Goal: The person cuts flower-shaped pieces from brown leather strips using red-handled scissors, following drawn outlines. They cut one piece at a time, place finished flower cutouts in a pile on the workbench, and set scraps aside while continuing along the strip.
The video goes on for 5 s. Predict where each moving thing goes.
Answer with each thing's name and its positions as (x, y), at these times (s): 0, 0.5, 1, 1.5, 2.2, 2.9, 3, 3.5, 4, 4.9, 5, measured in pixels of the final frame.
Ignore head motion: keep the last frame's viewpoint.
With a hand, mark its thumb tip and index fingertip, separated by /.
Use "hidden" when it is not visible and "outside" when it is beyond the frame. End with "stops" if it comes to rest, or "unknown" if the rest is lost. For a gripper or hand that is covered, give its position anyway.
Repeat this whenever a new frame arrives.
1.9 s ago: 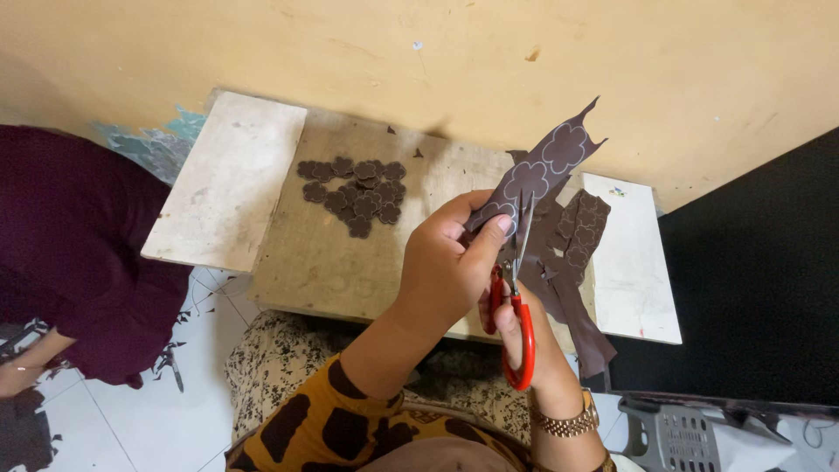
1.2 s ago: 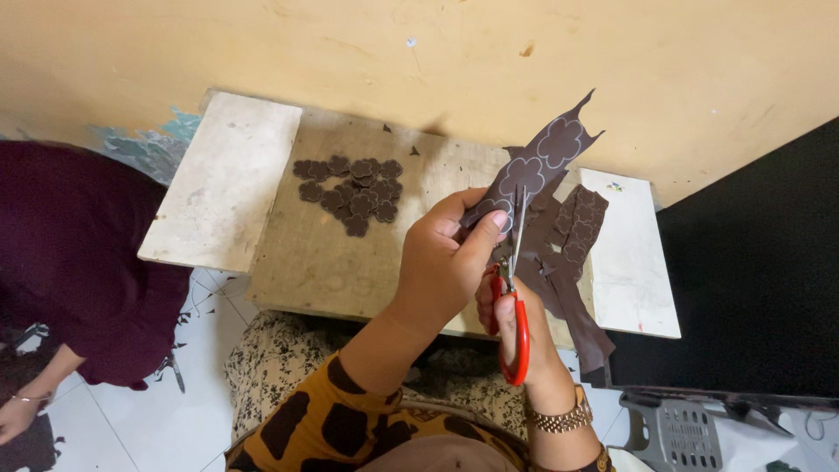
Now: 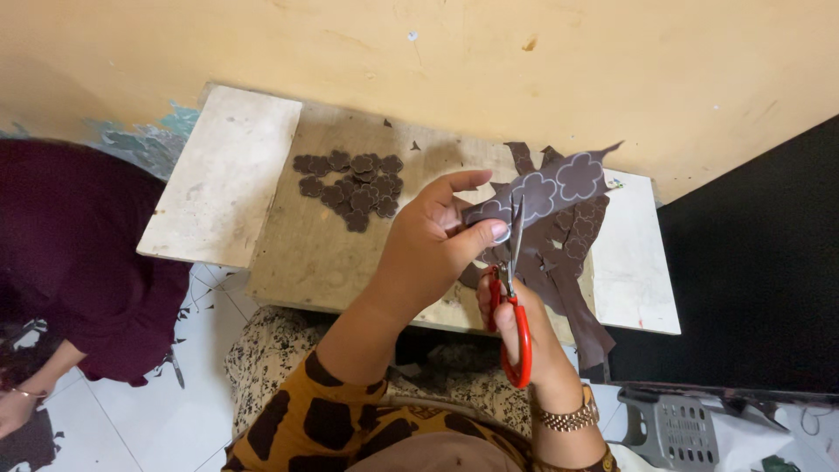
brown leather strip with flower outlines: (548, 189) (543, 201) (542, 218) (543, 216) (550, 201) (557, 196) (557, 196) (548, 187) (548, 177) stops
left hand: (499, 229)/(491, 178) (488, 234)/(474, 177) (488, 231)/(458, 159) (490, 227)/(466, 162) (493, 221)/(486, 197) (502, 230)/(498, 223) (502, 230)/(496, 223) (507, 234)/(497, 232) (513, 233)/(500, 233) (504, 225)/(505, 225) (502, 224)/(504, 223)
right hand: (505, 311)/(482, 304) (506, 310)/(492, 320) (498, 310)/(493, 320) (497, 305)/(492, 320) (504, 304)/(487, 310) (522, 310)/(488, 309) (521, 311)/(488, 310) (520, 308)/(484, 309) (524, 302)/(491, 300) (514, 302)/(492, 306) (514, 301)/(492, 307)

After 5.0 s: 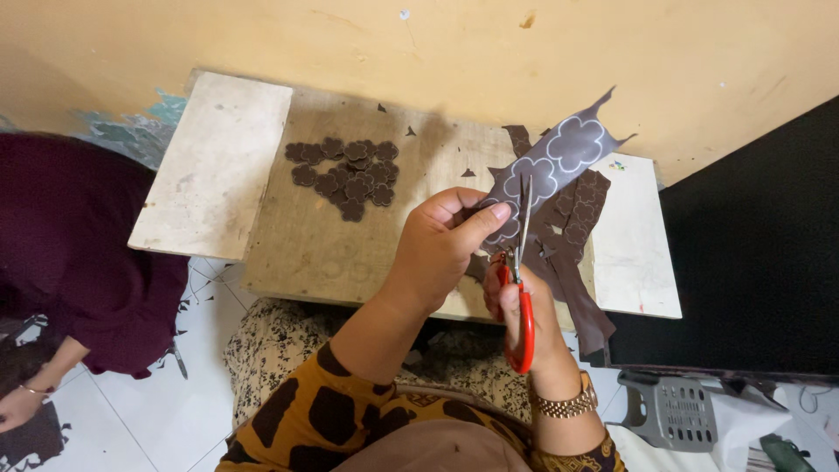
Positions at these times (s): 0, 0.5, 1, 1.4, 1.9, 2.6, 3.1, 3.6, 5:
brown leather strip with flower outlines: (545, 165) (546, 186) (543, 191) (552, 184) (556, 217) (537, 239) (535, 246) (528, 246) (518, 263)
left hand: (499, 211)/(502, 210) (490, 205)/(492, 200) (484, 204)/(487, 199) (494, 202)/(500, 204) (493, 211)/(495, 214) (489, 209)/(488, 202) (495, 218)/(495, 216) (491, 215)/(486, 220) (481, 217)/(481, 216)
right hand: (512, 289)/(491, 296) (498, 293)/(491, 302) (493, 290)/(487, 305) (504, 285)/(485, 298) (511, 288)/(488, 295) (499, 285)/(487, 300) (508, 287)/(476, 288) (499, 292)/(482, 296) (504, 301)/(484, 309)

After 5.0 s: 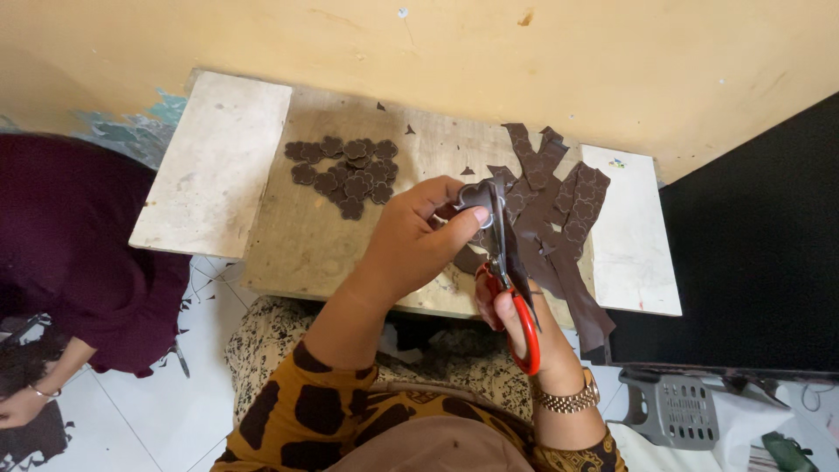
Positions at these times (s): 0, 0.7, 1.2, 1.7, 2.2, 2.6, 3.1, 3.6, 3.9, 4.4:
brown leather strip with flower outlines: (516, 260) (529, 249) (557, 227) (549, 220) (551, 215) (542, 209) (534, 213) hidden hidden hidden
brown leather flower cutout: (477, 202) (486, 209) (497, 226) (489, 222) (495, 224) (491, 226) (483, 229) (477, 230) (469, 227) (481, 203)
left hand: (480, 214)/(480, 213) (491, 216)/(488, 211) (501, 235)/(500, 231) (490, 220)/(492, 219) (500, 219)/(498, 217) (491, 219)/(491, 218) (482, 222)/(485, 223) (478, 222)/(484, 223) (472, 221)/(476, 221) (487, 210)/(493, 213)
right hand: (502, 298)/(483, 306) (526, 290)/(480, 307) (530, 287)/(492, 307) (508, 286)/(487, 299) (517, 286)/(485, 302) (510, 290)/(487, 299) (501, 295)/(488, 303) (500, 291)/(490, 306) (495, 292)/(494, 314) (492, 277)/(459, 291)

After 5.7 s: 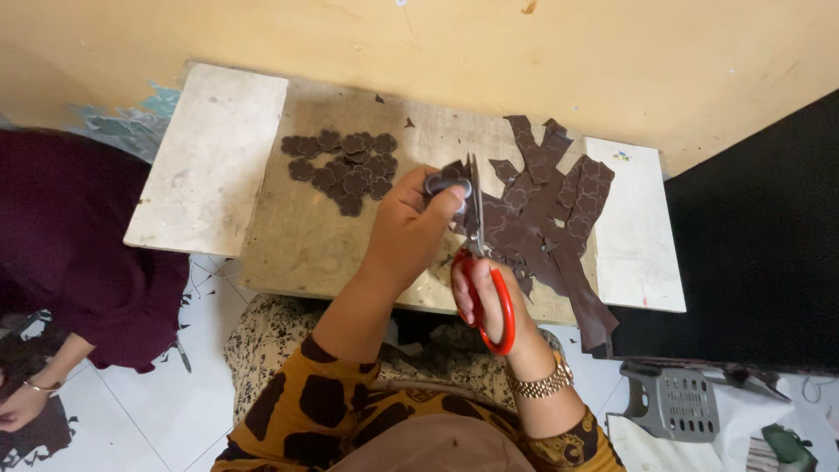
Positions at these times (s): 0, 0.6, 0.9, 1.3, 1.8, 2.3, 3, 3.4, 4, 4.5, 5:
red-handled scissors: (480, 256) (477, 235) (506, 252) (495, 249) (513, 247) (528, 176) (514, 203) (513, 215) (511, 223) stops
brown leather strip with flower outlines: (496, 219) (385, 258) stops
brown leather flower cutout: (448, 187) (443, 169) (484, 189) (479, 189) (465, 170) (502, 77) (497, 112) (493, 122) (488, 123) (491, 128) (486, 131)
left hand: (458, 193)/(459, 194) (442, 183)/(445, 168) (481, 200)/(486, 191) (479, 204)/(489, 192) (465, 182)/(471, 170) (503, 96)/(504, 85) (502, 128)/(501, 112) (498, 140)/(501, 121) (488, 144)/(487, 119) stops
right hand: (485, 259)/(465, 296) (450, 253)/(458, 255) (506, 277)/(474, 287) (509, 294)/(467, 276) (511, 269)/(485, 246) (542, 191)/(492, 190) (519, 216)/(482, 207) (514, 228)/(485, 233) (509, 242)/(484, 246) (512, 245)/(484, 243) (507, 247)/(485, 254)

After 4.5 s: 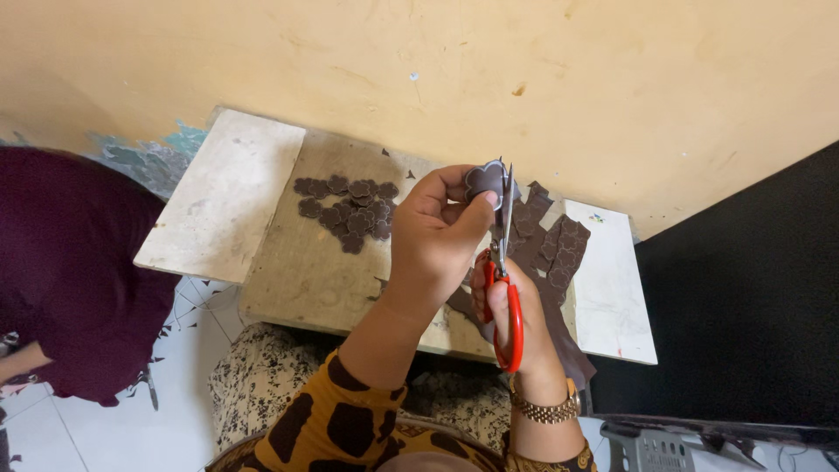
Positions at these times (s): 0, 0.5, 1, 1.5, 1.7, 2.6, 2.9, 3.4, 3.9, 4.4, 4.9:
red-handled scissors: (501, 267) (499, 269) (501, 271) (499, 273) (500, 277) (507, 279) (509, 283) (512, 281) (511, 279) (507, 279) (501, 282)
brown leather flower cutout: (486, 182) (483, 184) (487, 190) (488, 192) (494, 200) (495, 208) (500, 217) (509, 217) (510, 213) (499, 213) (483, 212)
left hand: (489, 197)/(487, 178) (486, 199)/(485, 176) (489, 206)/(492, 180) (487, 200)/(486, 190) (491, 209)/(490, 207) (498, 219)/(498, 207) (498, 225)/(498, 219) (506, 225)/(495, 223) (506, 221)/(497, 221) (500, 214)/(501, 216) (489, 216)/(488, 214)
right hand: (502, 284)/(475, 284) (498, 286)/(475, 294) (505, 284)/(474, 287) (498, 287)/(475, 295) (506, 296)/(468, 282) (516, 292)/(477, 290) (525, 302)/(474, 302) (518, 291)/(483, 290) (512, 289)/(485, 294) (506, 292)/(484, 303) (493, 296)/(478, 307)

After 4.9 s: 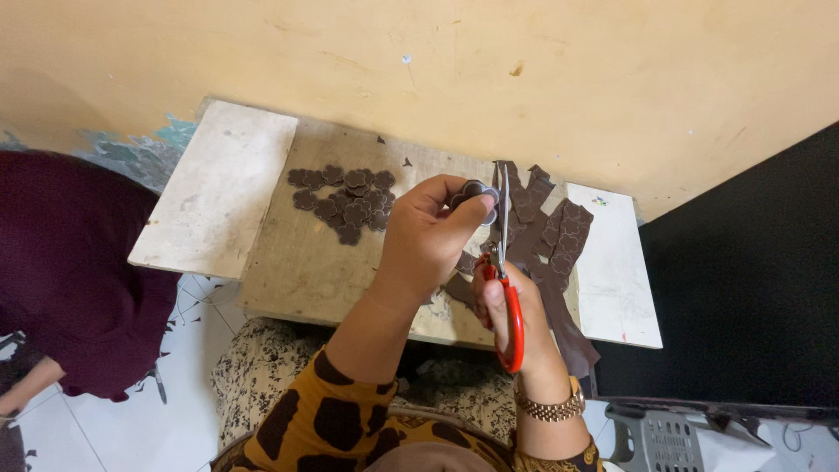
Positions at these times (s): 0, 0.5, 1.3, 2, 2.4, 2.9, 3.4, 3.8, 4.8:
red-handled scissors: (501, 270) (506, 270) (494, 268) (494, 263) (469, 228) (469, 240) (486, 297) (484, 300) (539, 195)
brown leather strip with flower outlines: (413, 286) (413, 286) (413, 286) (413, 286) (413, 286) (413, 286) (413, 286) (419, 284) (548, 158)
brown leather flower cutout: (477, 201) (484, 202) (469, 193) (460, 187) (409, 166) (382, 187) (369, 188) stops
left hand: (487, 203)/(486, 201) (490, 205)/(492, 207) (473, 198)/(470, 201) (463, 195)/(463, 192) (395, 169)/(396, 163) (375, 192)/(371, 177) (370, 188)/(325, 158) (411, 299)/(401, 273) (496, 167)/(508, 158)
right hand: (493, 286)/(479, 296) (511, 283)/(481, 285) (487, 278)/(479, 299) (482, 268)/(476, 298) (474, 250)/(488, 226) (472, 256)/(489, 233) (478, 314)/(493, 312) (467, 315)/(480, 315) (503, 206)/(510, 208)

